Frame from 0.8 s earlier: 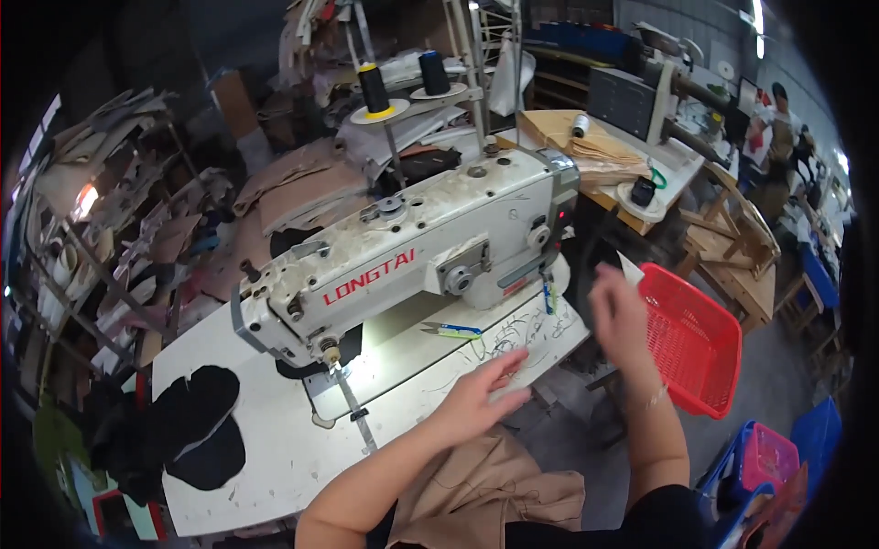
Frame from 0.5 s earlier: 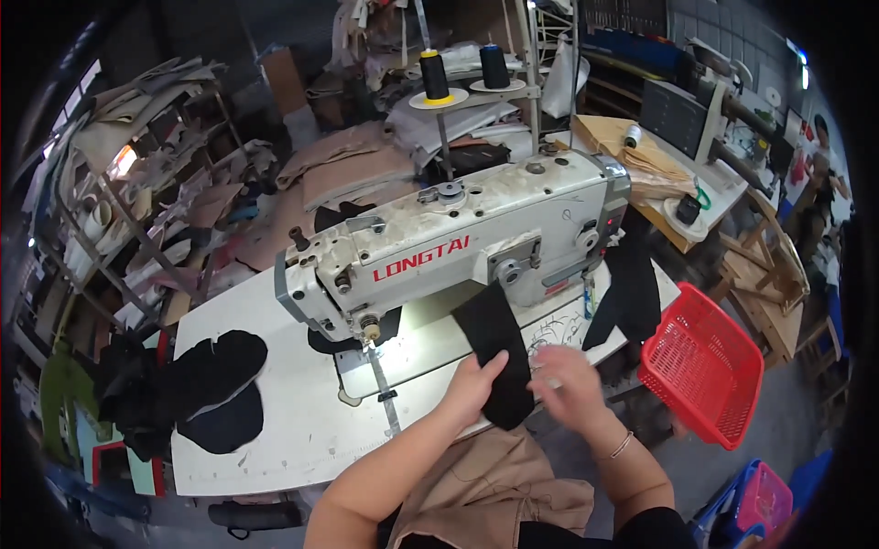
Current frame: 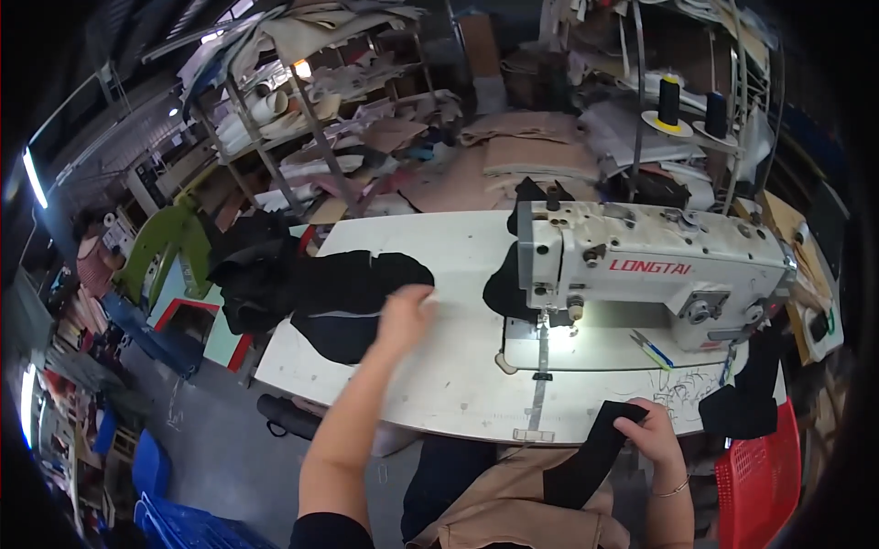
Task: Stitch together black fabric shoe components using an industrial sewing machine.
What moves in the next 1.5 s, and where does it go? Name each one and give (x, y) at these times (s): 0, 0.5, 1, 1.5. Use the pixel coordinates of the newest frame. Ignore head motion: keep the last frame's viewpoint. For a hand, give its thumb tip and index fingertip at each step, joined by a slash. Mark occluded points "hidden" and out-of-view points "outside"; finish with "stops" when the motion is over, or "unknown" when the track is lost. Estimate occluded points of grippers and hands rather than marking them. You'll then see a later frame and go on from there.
black fabric strip: (591, 456) (676, 411) (732, 413) (759, 377)
curved black fabric shoe upper: (350, 281) (342, 259) (443, 379) (449, 395)
left hand: (432, 304)/(431, 287) (338, 263)/(335, 261) (431, 423)/(437, 419) (446, 441)/(452, 424)
right hand: (615, 426)/(618, 419) (710, 409)/(723, 400) (765, 422)/(769, 415) (789, 338)/(796, 331)

